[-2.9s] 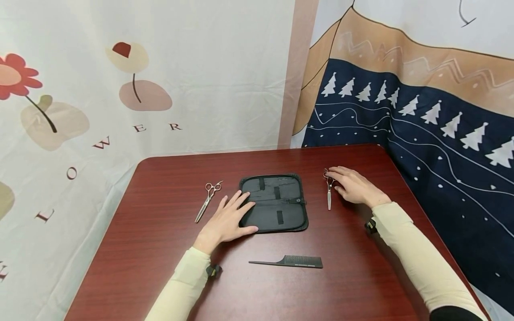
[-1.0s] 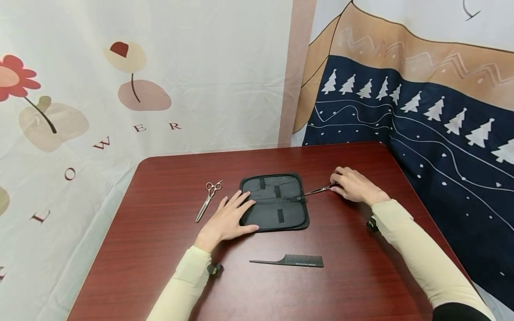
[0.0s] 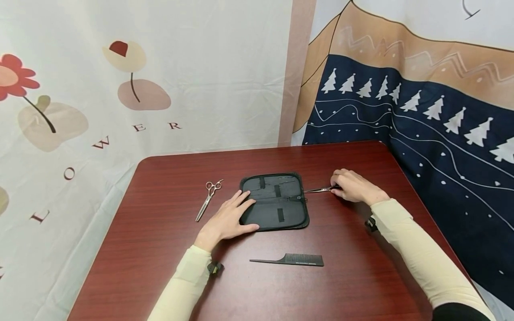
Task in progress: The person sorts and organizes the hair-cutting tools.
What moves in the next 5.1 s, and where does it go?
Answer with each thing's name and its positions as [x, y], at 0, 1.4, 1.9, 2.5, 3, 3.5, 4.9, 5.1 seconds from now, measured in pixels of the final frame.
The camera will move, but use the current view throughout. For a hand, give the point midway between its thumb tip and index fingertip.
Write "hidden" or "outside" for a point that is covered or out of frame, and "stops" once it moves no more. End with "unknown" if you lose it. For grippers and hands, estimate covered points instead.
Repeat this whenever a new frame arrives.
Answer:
silver hair-cutting scissors: [324, 190] [325, 187] [314, 183] [297, 181] [289, 181] [289, 183] [283, 187] [283, 188]
right hand: [327, 191] [326, 190] [314, 187] [300, 184] [292, 183] [292, 184] [288, 187] [287, 188]

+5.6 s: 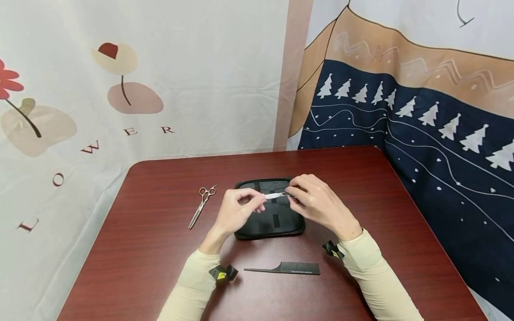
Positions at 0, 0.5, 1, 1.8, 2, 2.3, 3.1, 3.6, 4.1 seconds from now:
left hand: [259, 200] [255, 199] [252, 198] [246, 198] stops
right hand: [282, 195] [278, 195] [276, 191] [288, 179] [288, 180] [288, 182] [287, 190] [287, 197] [283, 204]

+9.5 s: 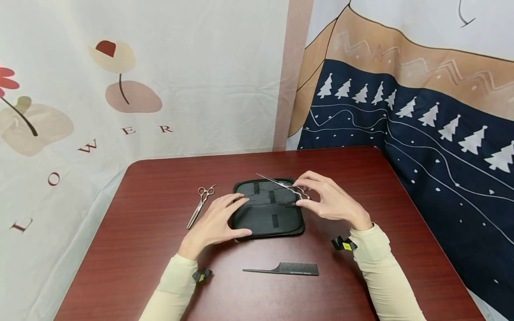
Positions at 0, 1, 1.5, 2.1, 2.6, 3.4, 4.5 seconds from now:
silver hair-cutting scissors: [284, 185] [287, 185] [290, 186] [295, 193] [298, 195] [295, 195] [284, 195]
right hand: [288, 198] [291, 196] [294, 195] [299, 200] [302, 201] [298, 198] [287, 194]

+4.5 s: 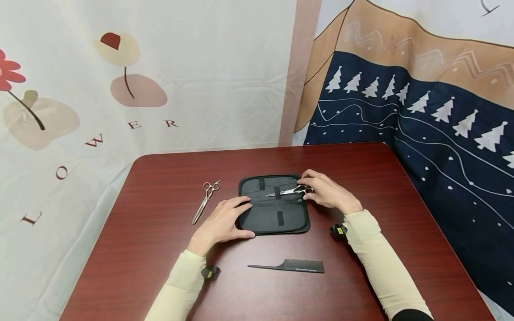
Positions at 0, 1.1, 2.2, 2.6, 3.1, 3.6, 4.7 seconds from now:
silver hair-cutting scissors: [290, 192] [286, 192] [279, 193] [274, 195] stops
right hand: [293, 191] [291, 191] [286, 191] [281, 193] [278, 193] [276, 193] [274, 193]

